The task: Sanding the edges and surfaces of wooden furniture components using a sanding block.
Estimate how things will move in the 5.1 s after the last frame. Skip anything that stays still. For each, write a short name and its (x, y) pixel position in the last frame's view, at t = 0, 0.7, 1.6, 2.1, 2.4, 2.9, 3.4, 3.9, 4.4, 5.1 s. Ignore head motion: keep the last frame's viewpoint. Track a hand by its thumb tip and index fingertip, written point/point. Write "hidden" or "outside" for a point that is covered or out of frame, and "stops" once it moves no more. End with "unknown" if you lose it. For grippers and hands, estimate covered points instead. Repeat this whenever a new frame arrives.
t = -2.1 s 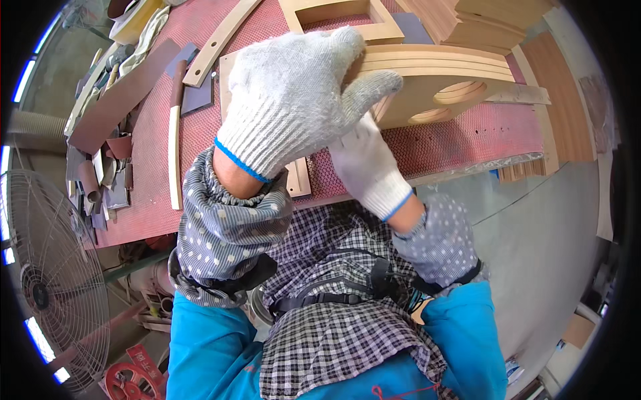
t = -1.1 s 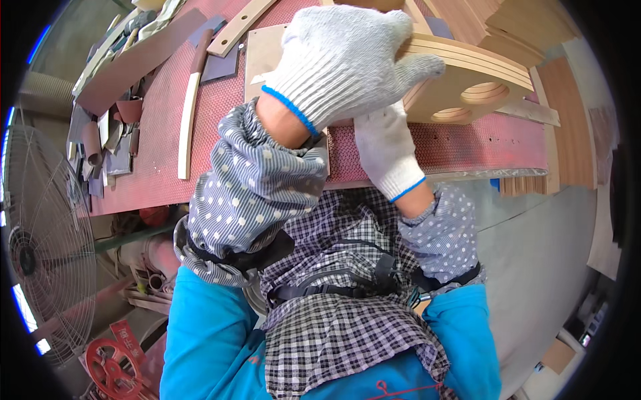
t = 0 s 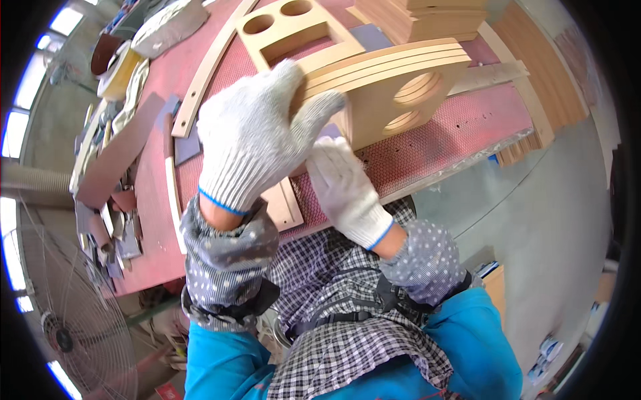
stack of wooden panels with cutouts: (366, 102) (373, 97) (371, 103) (364, 107) (365, 106) (365, 102) (384, 107) (386, 91) (332, 95) (355, 88)
purple-gray sanding block: (329, 133) (324, 113) (329, 135) (324, 132) (327, 124) (328, 131) (335, 132) (344, 134) (341, 131) (356, 125)
left hand: (344, 104)/(295, 103) (320, 98)/(289, 93) (334, 104)/(292, 100) (331, 104)/(291, 104) (335, 102)/(289, 98) (334, 95)/(291, 95) (401, 97)/(353, 73) (388, 80)/(344, 68) (266, 131)/(261, 108) (288, 133)/(280, 98)
right hand: (316, 181)/(312, 153) (311, 170)/(308, 136) (321, 181)/(316, 154) (322, 185)/(315, 156) (316, 172)/(310, 147) (322, 178)/(314, 153) (320, 163)/(308, 147) (344, 180)/(336, 147) (343, 171)/(333, 135) (360, 149)/(356, 122)

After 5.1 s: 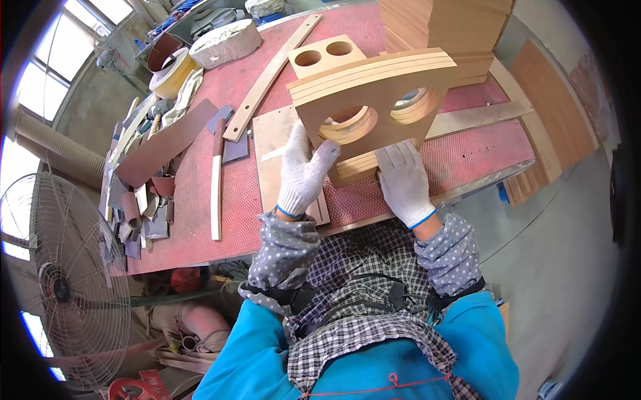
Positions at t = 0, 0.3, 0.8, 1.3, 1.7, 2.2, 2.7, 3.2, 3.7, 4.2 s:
stack of wooden panels with cutouts: (381, 118) (379, 115) (380, 114) (377, 115) (382, 116) (375, 116) (367, 109) (373, 111) (377, 119) (378, 117)
purple-gray sanding block: (379, 150) (384, 148) (393, 146) (356, 164) (392, 148) (379, 153) (353, 159) (374, 151) (393, 146) (350, 163)
left hand: (329, 145)/(325, 118) (320, 75)/(289, 44) (333, 67)/(322, 71) (330, 72)/(320, 76) (335, 71)/(324, 75) (327, 70)/(319, 76) (324, 49)/(310, 53) (335, 54)/(319, 56) (340, 70)/(324, 70) (330, 71)/(317, 72)
right hand: (381, 171)/(380, 148) (383, 168)/(380, 147) (384, 166)/(381, 147) (361, 191)/(351, 165) (381, 175)/(378, 147) (378, 179)/(374, 154) (359, 193)/(346, 168) (373, 180)/(365, 156) (373, 176)/(366, 155) (358, 188)/(346, 166)

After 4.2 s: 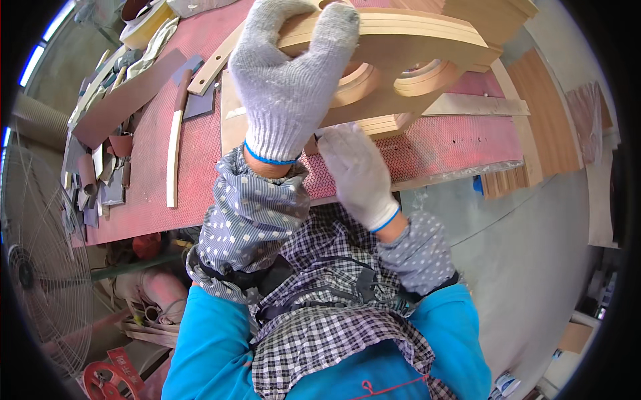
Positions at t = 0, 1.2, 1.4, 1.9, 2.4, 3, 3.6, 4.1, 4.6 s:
stack of wooden panels with cutouts: (383, 80) (388, 83) (385, 83) (383, 82) (387, 84) (380, 82) (382, 81) (385, 81) (393, 87)
purple-gray sanding block: (330, 130) (366, 127) (382, 119) (383, 117) (342, 132) (327, 127) (327, 126) (339, 139) hidden
left hand: (333, 13)/(313, 13) (319, 4)/(309, 13) (322, 6)/(313, 13) (326, 10)/(308, 16) (336, 9)/(324, 13) outside/(312, 8) (323, 2)/(313, 11) (333, 8)/(321, 14) (346, 38)/(315, 20)
right hand: (337, 160)/(326, 133) (364, 165)/(361, 137) (370, 151)/(366, 124) (373, 151)/(368, 124) (337, 164)/(331, 138) (321, 165)/(318, 137) (322, 160)/(318, 131) (342, 168)/(333, 142) (358, 143)/(355, 121)

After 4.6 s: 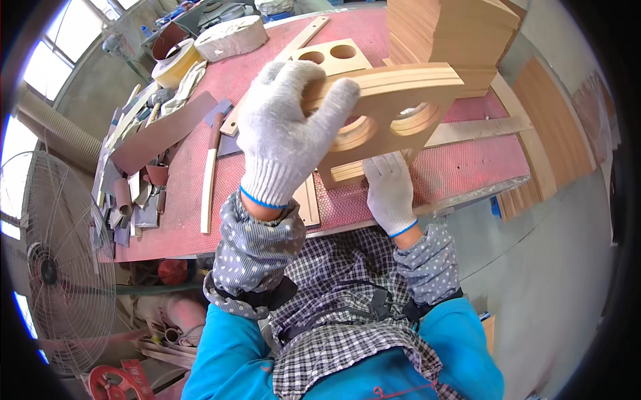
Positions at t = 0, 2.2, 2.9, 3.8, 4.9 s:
stack of wooden panels with cutouts: (383, 125) (372, 140) (373, 149) (378, 152) (388, 145)
purple-gray sanding block: hidden (411, 128) (399, 160) stops
left hand: (344, 90)/(320, 78) (302, 141)/(299, 129) (289, 153)/(296, 138) (320, 168)/(308, 133) (370, 160)/(337, 133)
right hand: (369, 176)/(365, 156) (402, 175)/(395, 147) (397, 194)/(391, 166) (398, 183)/(400, 158) (393, 202)/(395, 169)

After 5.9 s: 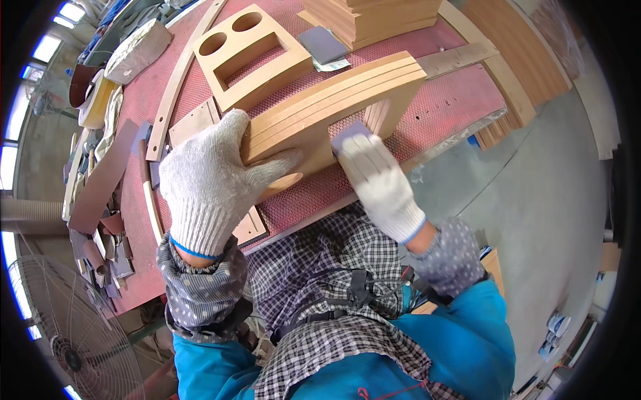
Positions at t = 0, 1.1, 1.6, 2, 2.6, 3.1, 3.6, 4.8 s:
stack of wooden panels with cutouts: (316, 128) (313, 127) (306, 123) (300, 121) (308, 124) stops
purple-gray sanding block: (351, 135) (348, 130) (338, 111) (356, 130) (339, 138) (327, 121) (341, 141) (360, 123)
left hand: (296, 158)/(244, 144) (279, 150)/(249, 126) (281, 141)/(245, 126) (283, 140)/(244, 127) (280, 147)/(243, 126) (278, 150)/(244, 123) (280, 149)/(248, 125) (277, 151)/(244, 129)
right hand: (351, 176)/(342, 149) (354, 173)/(341, 141) (337, 154)/(328, 124) (363, 155)/(368, 117) (344, 157)/(341, 122) (336, 153)/(333, 112) (348, 169)/(344, 129) (372, 146)/(361, 103)

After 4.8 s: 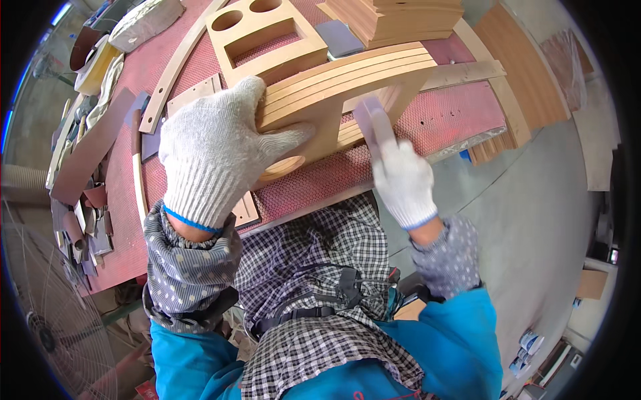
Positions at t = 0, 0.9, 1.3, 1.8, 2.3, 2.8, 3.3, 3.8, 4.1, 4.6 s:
stack of wooden panels with cutouts: (322, 112) (310, 103) (325, 100) (313, 106) (319, 107) (315, 115) (315, 99) (328, 99) (345, 67) (295, 106)
purple-gray sanding block: (368, 120) (353, 89) (348, 83) (361, 106) (355, 88) (340, 125) (339, 113) (366, 116) (362, 103) (309, 111)
left hand: (286, 134)/(254, 107) (287, 105)/(245, 85) (323, 92)/(287, 60) (322, 91)/(289, 62) (325, 93)/(293, 65) (322, 95)/(290, 69) (330, 95)/(293, 69) (343, 114)/(300, 78) (316, 120)/(276, 91) (253, 136)/(234, 106)
right hand: (375, 144)/(372, 100) (358, 116)/(363, 82) (356, 117)/(360, 82) (367, 131)/(369, 97) (361, 119)/(366, 84) (344, 148)/(348, 111) (340, 125)/(341, 97) (356, 140)/(369, 127) (372, 139)/(385, 92) (319, 152)/(313, 102)

